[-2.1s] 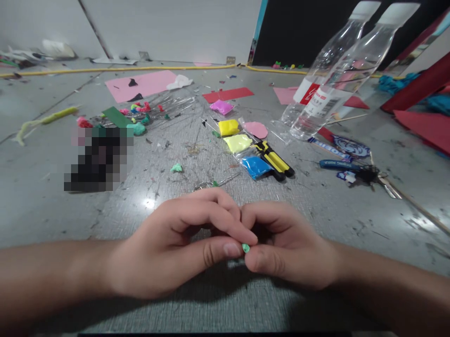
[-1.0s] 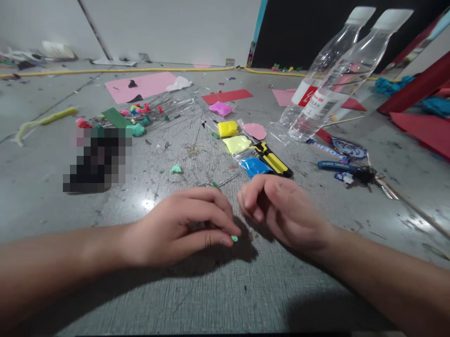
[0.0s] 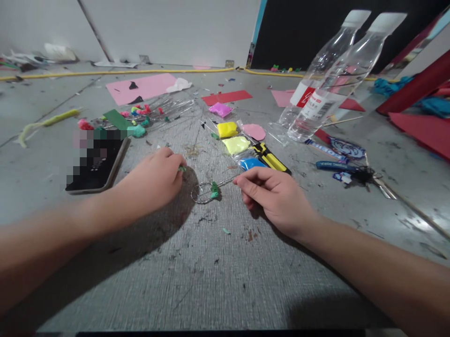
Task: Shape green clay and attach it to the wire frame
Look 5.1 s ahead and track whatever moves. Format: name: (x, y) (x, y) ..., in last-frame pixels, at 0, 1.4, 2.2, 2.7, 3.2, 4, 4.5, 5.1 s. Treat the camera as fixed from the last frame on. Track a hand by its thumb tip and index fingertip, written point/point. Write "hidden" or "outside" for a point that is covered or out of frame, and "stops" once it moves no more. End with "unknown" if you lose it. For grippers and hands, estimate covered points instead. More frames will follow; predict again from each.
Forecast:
light green clay lump: (182, 169) (217, 210) (200, 180) (194, 169) (222, 167) stops
left hand: (182, 170)/(185, 169) (231, 217)/(234, 219) (193, 165)/(201, 164) (190, 166)/(201, 155) (191, 162)/(198, 159) (232, 223)/(221, 228) (227, 220)/(213, 229) (222, 227)/(207, 236)
right hand: (234, 178)/(236, 187) (235, 217)/(229, 219) (229, 205)/(232, 208) (235, 194)/(227, 192) (233, 199)/(231, 205) (228, 227)/(219, 226) (230, 220)/(213, 221) (221, 235)/(223, 223)

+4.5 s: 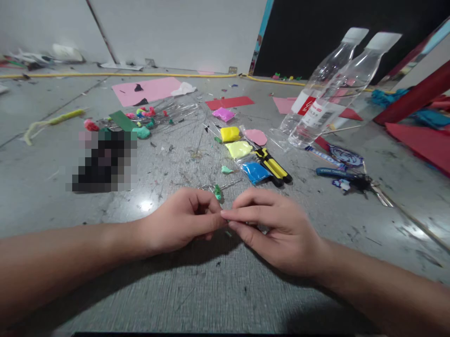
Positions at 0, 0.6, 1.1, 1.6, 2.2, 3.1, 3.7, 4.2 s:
small green clay piece: (229, 233) (229, 233) (228, 233) (230, 225) (232, 212) (228, 203) (229, 211) (222, 189)
left hand: (230, 222)/(216, 230) (225, 228)/(210, 237) (225, 240)/(231, 235) (224, 235)/(232, 236) (239, 225)/(231, 217) (234, 212)/(227, 207) (234, 222)/(229, 215) (225, 193)/(223, 195)
right hand: (233, 222)/(217, 222) (224, 236)/(226, 225) (241, 206)/(243, 206) (241, 199)/(234, 194) (257, 230)/(259, 261) (239, 200)/(236, 207) (247, 197)/(235, 202) (276, 232)/(231, 186)

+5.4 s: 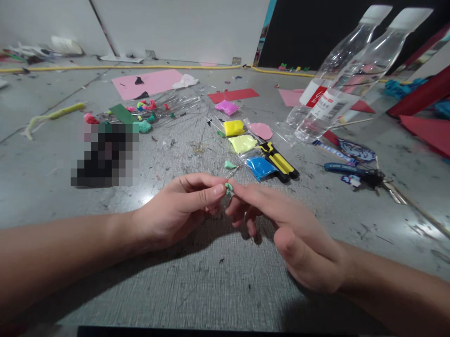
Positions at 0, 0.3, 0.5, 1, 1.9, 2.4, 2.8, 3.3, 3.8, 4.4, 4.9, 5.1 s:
small green clay piece: (229, 187) (229, 189) (228, 189) (226, 190) (228, 191) (227, 186) (228, 186) (232, 200) (236, 223) stops
left hand: (229, 188)/(228, 195) (230, 192)/(228, 191) (231, 194)/(225, 194) (233, 198)/(220, 197) (234, 199)/(221, 198) (232, 190)/(227, 190) (233, 191)/(227, 189) (233, 209)/(232, 208) (225, 216)/(233, 218) (205, 169)/(230, 169) (213, 172)/(224, 164) (219, 173)/(216, 167)
right hand: (280, 256)/(229, 186) (275, 254)/(230, 187) (271, 250)/(227, 188) (261, 258)/(221, 186) (247, 253)/(222, 177) (239, 252)/(226, 173) (243, 242)/(225, 198) (255, 219)/(240, 203) (250, 186)/(246, 196) (250, 176)/(250, 187) (250, 174)/(251, 185) (246, 181)/(243, 181)

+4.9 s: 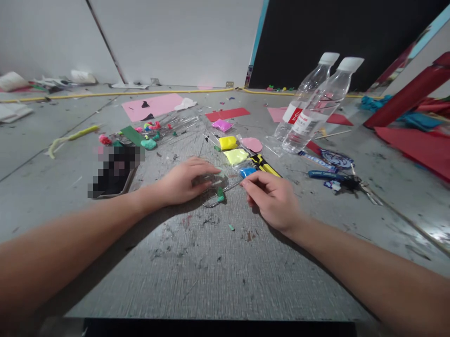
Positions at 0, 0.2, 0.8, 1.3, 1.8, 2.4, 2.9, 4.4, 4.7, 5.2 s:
light green clay lump: (222, 175) (217, 175) (224, 211) (200, 169) (201, 179) (200, 179) (205, 179) stops
left hand: (211, 182)/(221, 175) (216, 182)/(214, 178) (228, 222)/(237, 215) (204, 173)/(208, 164) (210, 180)/(205, 184) (206, 182)/(208, 172) (206, 182)/(207, 178) (232, 214)/(222, 227) (234, 215)/(223, 227) unknown
right hand: (242, 183)/(243, 192) (238, 189)/(236, 189) (233, 218)/(234, 229) (240, 188)/(238, 189) (236, 190)/(238, 198) (237, 189)/(242, 202) (232, 200)/(232, 203) (229, 205)/(233, 210) (229, 210)/(226, 207) (231, 210)/(232, 219)

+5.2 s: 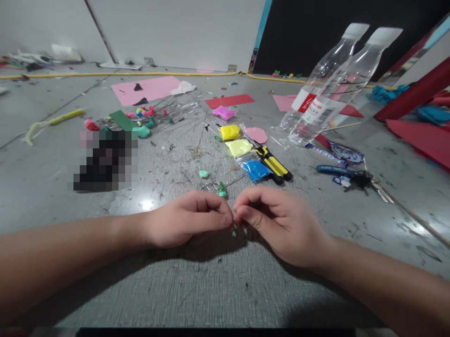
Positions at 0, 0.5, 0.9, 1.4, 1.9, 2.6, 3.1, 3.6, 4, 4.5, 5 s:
right hand: (235, 209)/(236, 219) (237, 224)/(228, 230) (233, 230)/(225, 232) (230, 231)/(224, 241) (228, 233)/(231, 236) (240, 209)/(233, 215) (238, 213)/(225, 212) (238, 214)/(219, 213) (238, 213)/(224, 214) (245, 193)/(246, 201) (238, 196)/(230, 193)

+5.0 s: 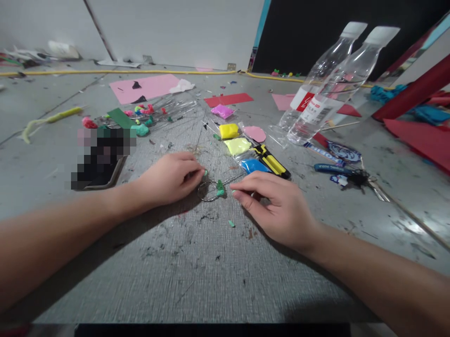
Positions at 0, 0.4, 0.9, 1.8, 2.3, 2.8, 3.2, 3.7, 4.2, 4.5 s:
left hand: (204, 174)/(200, 180) (201, 173)/(199, 175) (231, 204)/(229, 217) (194, 178)/(196, 179) (198, 170)/(190, 178) (240, 239)/(232, 253) (238, 219)/(224, 233) (234, 218)/(219, 231) (222, 230)/(214, 235) (223, 238)/(210, 238)
right hand: (236, 194)/(228, 191) (234, 199)/(226, 195) (238, 208)/(221, 205) (234, 199)/(235, 202) (235, 198)/(229, 202) (234, 211)/(237, 218) (241, 221)/(223, 224) (232, 222)/(220, 224) (223, 227)/(220, 228) (219, 235)/(222, 231)

